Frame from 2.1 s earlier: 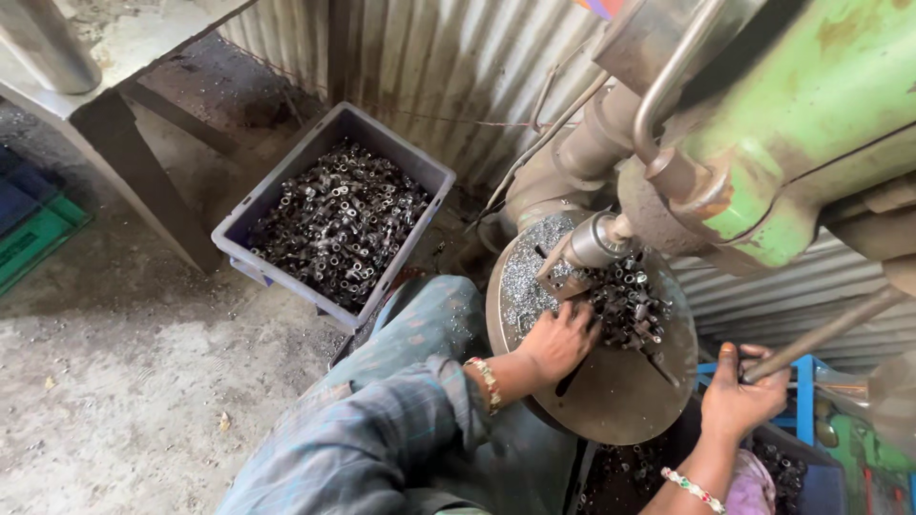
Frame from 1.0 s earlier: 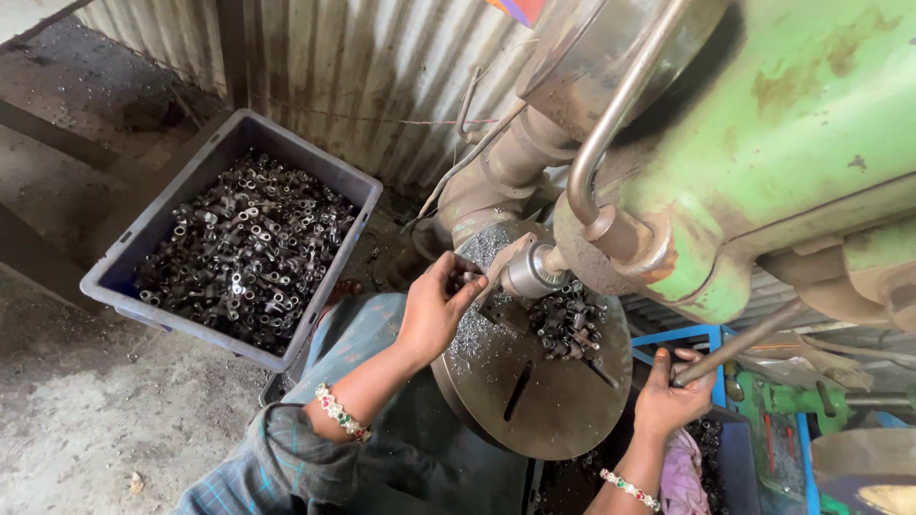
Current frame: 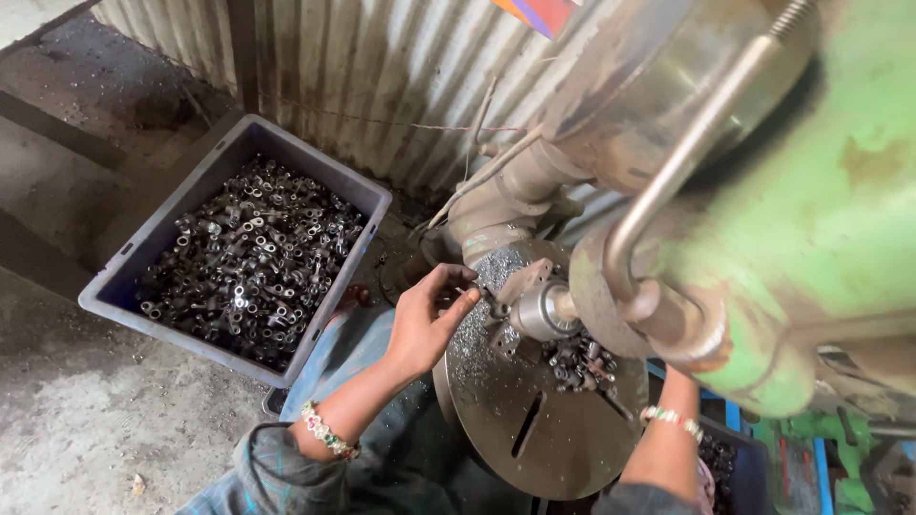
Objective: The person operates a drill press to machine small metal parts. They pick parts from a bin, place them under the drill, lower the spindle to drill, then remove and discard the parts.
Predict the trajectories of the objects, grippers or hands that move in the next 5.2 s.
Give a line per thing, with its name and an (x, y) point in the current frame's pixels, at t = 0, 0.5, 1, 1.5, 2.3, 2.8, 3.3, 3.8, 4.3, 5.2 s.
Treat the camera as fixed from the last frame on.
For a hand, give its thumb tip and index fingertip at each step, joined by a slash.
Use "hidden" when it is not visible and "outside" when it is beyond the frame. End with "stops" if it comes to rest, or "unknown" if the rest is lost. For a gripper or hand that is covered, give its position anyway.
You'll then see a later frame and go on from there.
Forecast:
steel drill press feed lever: (752, 380) (737, 378) (764, 376) (761, 362) (756, 339) (748, 334) (755, 337) (722, 361) (752, 356) (762, 368)
small metal link with eyelets: (484, 293) (490, 291) (492, 299) (506, 297) hidden hidden hidden hidden hidden hidden
small metal link with eyelets: hidden hidden hidden hidden hidden hidden hidden hidden (462, 346) (507, 291)
left hand: (476, 295)/(469, 281) (484, 286)/(485, 280) (491, 283)/(484, 293) (508, 288)/(496, 298) (597, 429)/(604, 411) (612, 353)/(614, 328) (598, 389)/(609, 367) (626, 406)/(634, 389) (479, 357)/(469, 337) (501, 285)/(509, 283)
right hand: (692, 289)/(705, 284) (697, 358)/(701, 353) (689, 384)/(688, 377) (703, 276)/(717, 264) (677, 346)/(687, 370) (669, 343)/(684, 358) (672, 350)/(686, 363) (677, 347)/(712, 346) (675, 358)/(691, 372) (691, 360)/(703, 365)

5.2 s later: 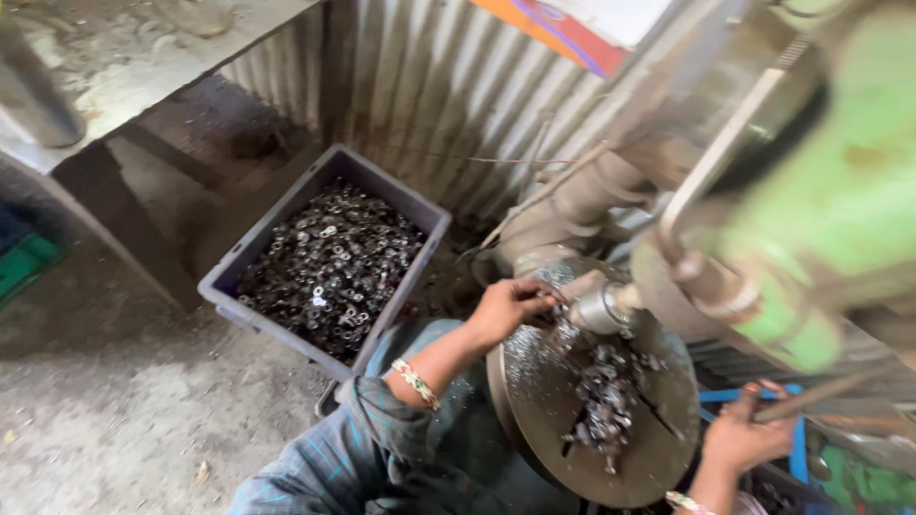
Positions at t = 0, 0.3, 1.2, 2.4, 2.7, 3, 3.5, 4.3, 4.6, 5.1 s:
steel drill press feed lever: (822, 393) (822, 395) (823, 401) (834, 428) (812, 410) (776, 421) (730, 434) (750, 379) hidden hidden
small metal link with eyelets: (558, 305) (557, 311) (539, 295) (442, 252) hidden hidden hidden hidden hidden hidden
small metal link with eyelets: hidden hidden hidden hidden hidden hidden (484, 318) (490, 313) (482, 299) (467, 272)
left hand: (553, 298)/(560, 297) (556, 309)/(557, 304) (539, 281)/(521, 301) (440, 249)/(451, 247) (481, 328)/(473, 320) (541, 440)/(549, 410) (470, 319)/(468, 311) (482, 299)/(491, 291) (468, 292)/(467, 279) (477, 279)/(475, 281)
right hand: (745, 383)/(757, 388) (763, 298)/(763, 301) (740, 417)/(742, 411) (736, 441)/(740, 431) (720, 422)/(742, 432) (701, 404)/(728, 406) (693, 409)/(719, 417) (734, 370)/(752, 361) (796, 283)/(813, 280) (728, 420)/(723, 402)

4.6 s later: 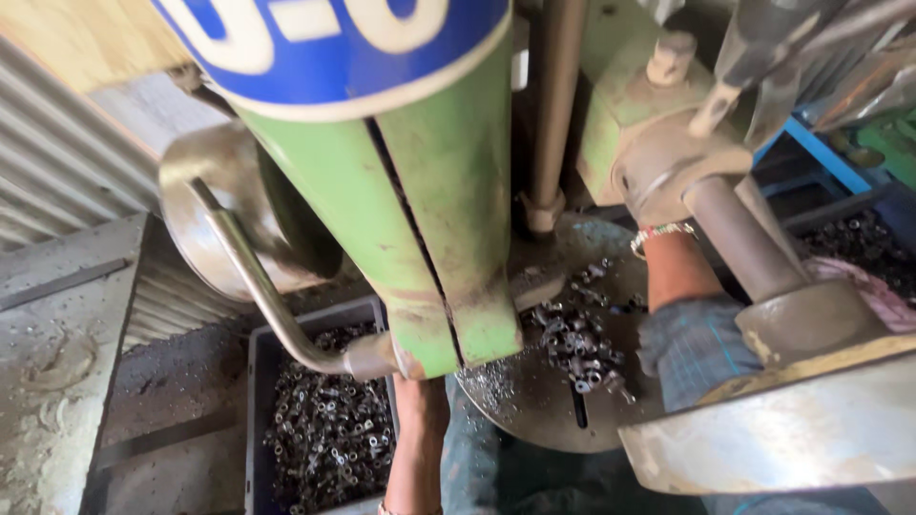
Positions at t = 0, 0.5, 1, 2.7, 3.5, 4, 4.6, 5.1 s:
small metal link with eyelets: (427, 345) (392, 344) (438, 338) hidden hidden hidden hidden hidden
small metal link with eyelets: hidden hidden hidden hidden hidden hidden (421, 343) (462, 316)
left hand: (418, 346)/(414, 332) (404, 341)/(405, 342) (419, 325)/(413, 350) (390, 349)/(407, 343) (616, 361)/(621, 337) (601, 317)/(595, 290) (412, 337)/(415, 329) (454, 321)/(451, 311)
right hand: (615, 109)/(631, 88) (687, 250)/(677, 234) (694, 252)/(669, 241) (647, 195)/(651, 188) (664, 210)/(677, 204) unknown

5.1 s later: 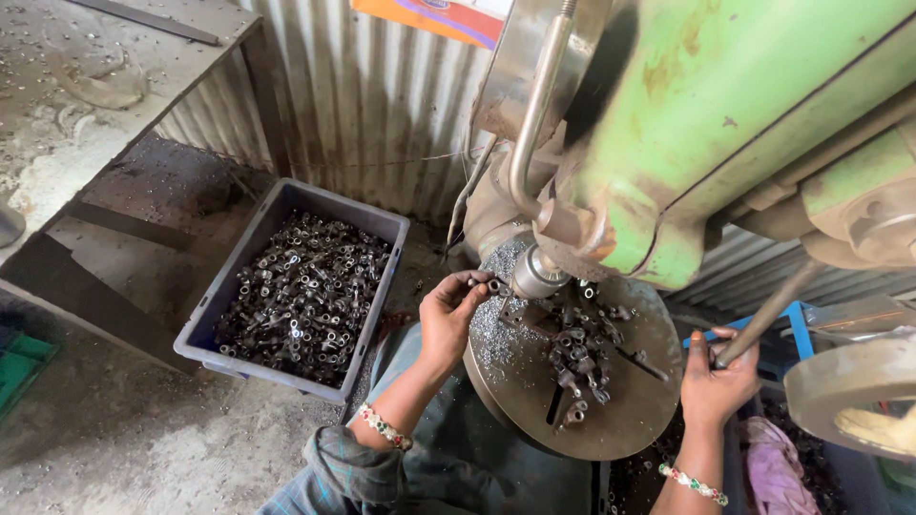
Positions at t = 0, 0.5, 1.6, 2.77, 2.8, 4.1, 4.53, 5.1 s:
steel drill press feed lever: (767, 313) (772, 305) (773, 318) (756, 284) (755, 283) (777, 311) (779, 312) (773, 288)
small metal link with eyelets: (492, 286) (506, 290) (440, 250) (505, 285) (502, 288) (513, 307) (505, 284) (510, 292)
left hand: (484, 286)/(486, 277) (499, 291)/(505, 286) (429, 244)/(431, 250) (502, 268)/(495, 281) (495, 266)/(490, 277) (485, 303)/(487, 291) (495, 279)/(490, 273) (498, 286)/(502, 282)
right hand: (695, 335)/(717, 333) (713, 297)/(729, 294) (709, 349)/(711, 344) (692, 256)/(692, 254) (694, 273)/(694, 271) (702, 334)/(719, 336) (702, 336)/(720, 338) (706, 279)/(729, 268)

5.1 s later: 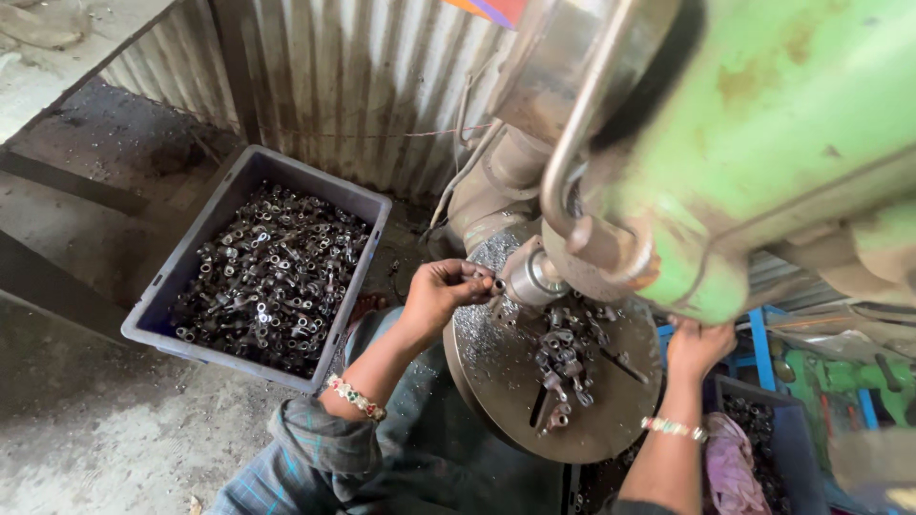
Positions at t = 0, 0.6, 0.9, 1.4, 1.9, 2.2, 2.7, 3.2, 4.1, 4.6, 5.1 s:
steel drill press feed lever: (759, 298) (758, 326) (767, 328) (765, 308) (765, 320) (773, 329) hidden hidden (769, 335) (775, 338) (781, 341)
small metal link with eyelets: (497, 286) (465, 260) (372, 295) hidden hidden hidden hidden hidden hidden hidden hidden
small metal link with eyelets: hidden hidden hidden hidden (489, 284) (483, 282) (503, 286) (501, 285) (488, 280) (500, 292) (470, 275)
left hand: (484, 280)/(488, 275) (440, 265)/(445, 260) (413, 306)/(385, 293) (549, 399)/(557, 391) (478, 283)/(477, 274) (475, 289)/(477, 280) (490, 285)/(498, 277) (484, 280)/(486, 272) (484, 272)/(472, 283) (495, 276)/(490, 287) (452, 261)/(453, 273)
right hand: (693, 284)/(717, 274) (700, 323)/(698, 319) (695, 354)/(694, 351) (692, 338)/(691, 332) (694, 345)/(696, 340) (698, 350)/(700, 343) (696, 299)/(702, 289) (688, 268)/(689, 262) (694, 350)/(698, 344) (683, 229)/(689, 226) (693, 363)/(695, 352)

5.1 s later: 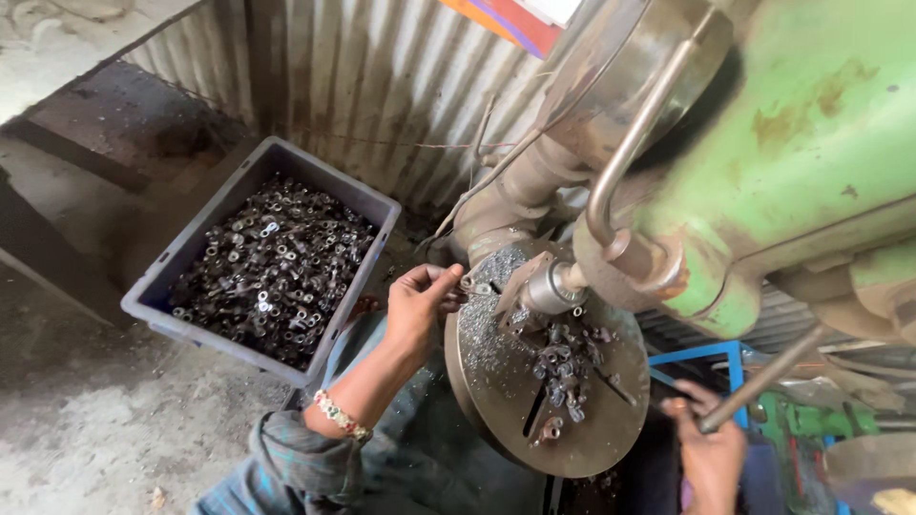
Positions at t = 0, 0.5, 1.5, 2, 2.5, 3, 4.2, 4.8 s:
steel drill press feed lever: (763, 379) (747, 351) (731, 348) (731, 345) (732, 356) (744, 369) stops
small metal link with eyelets: (475, 286) (492, 323) hidden hidden hidden hidden hidden hidden
small metal link with eyelets: (551, 429) (551, 429) (551, 429) (510, 367) (468, 303) (498, 301) (490, 297) (488, 301)
left hand: (460, 271)/(460, 282) (465, 320)/(463, 308) (331, 372)/(341, 306) (522, 426)/(537, 405) (470, 311)/(461, 293) (486, 298)/(498, 293) (479, 291)/(468, 296) (461, 285)/(461, 295)
right hand: (679, 393)/(681, 383) (671, 361)/(690, 363) (659, 359)/(678, 361) (660, 358)/(678, 362) (666, 362)/(683, 369) (673, 366)/(692, 373) (678, 381)/(678, 377) (678, 378)/(678, 371)

